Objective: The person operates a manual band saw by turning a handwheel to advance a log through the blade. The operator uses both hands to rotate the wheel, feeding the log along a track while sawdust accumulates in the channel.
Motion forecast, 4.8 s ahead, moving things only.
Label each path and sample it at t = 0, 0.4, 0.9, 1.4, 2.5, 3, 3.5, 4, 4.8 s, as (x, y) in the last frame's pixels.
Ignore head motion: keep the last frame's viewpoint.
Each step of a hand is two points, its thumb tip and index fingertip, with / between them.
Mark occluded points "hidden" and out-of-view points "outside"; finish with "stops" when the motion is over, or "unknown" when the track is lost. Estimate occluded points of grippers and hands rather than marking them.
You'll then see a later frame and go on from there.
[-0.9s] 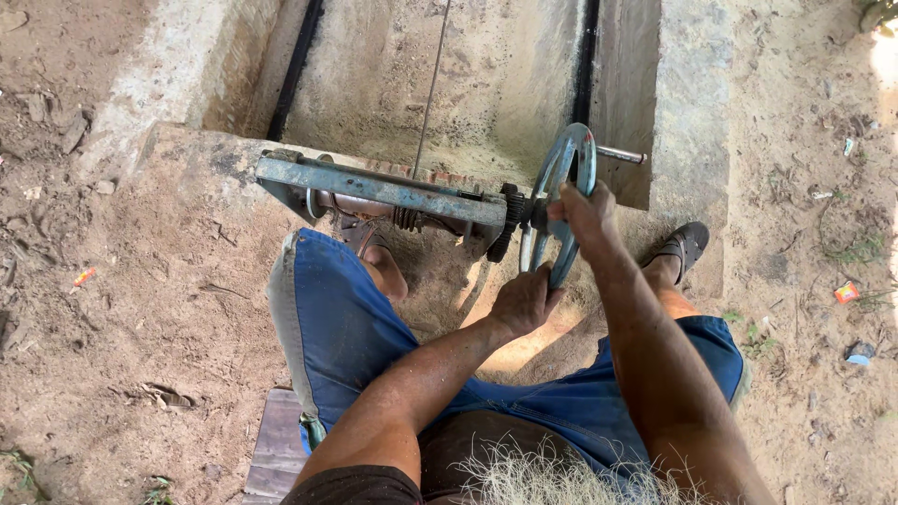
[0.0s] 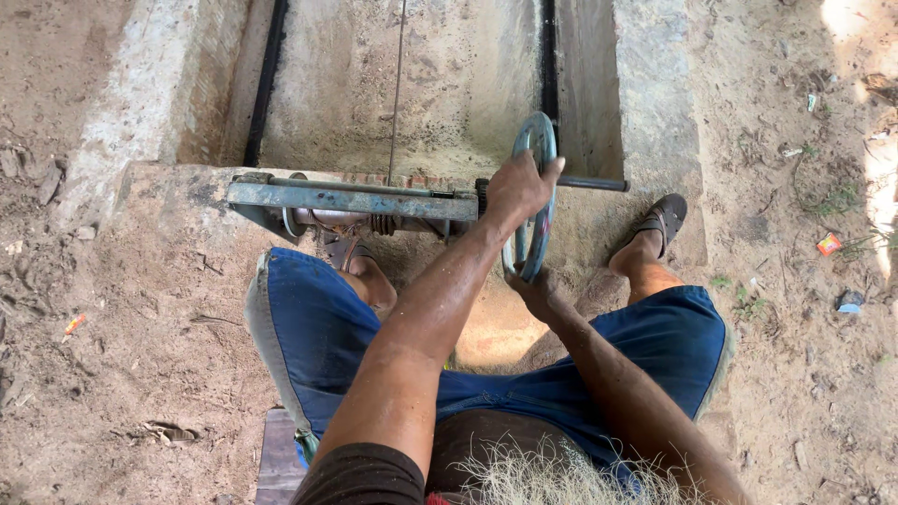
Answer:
left hand: (565, 156)/(544, 180) (560, 199)/(536, 207) (537, 284)/(522, 252) (502, 247)/(500, 233) (553, 248)/(530, 218) (545, 285)/(531, 272) (510, 219)/(506, 213) (568, 167)/(536, 162) (556, 251)/(527, 208)
right hand: (489, 258)/(500, 253) (552, 242)/(545, 245) (531, 171)/(540, 173) (512, 237)/(515, 253) (558, 173)/(540, 187) (524, 185)/(534, 190) (513, 236)/(518, 222) (498, 253)/(508, 256) (568, 182)/(582, 136)

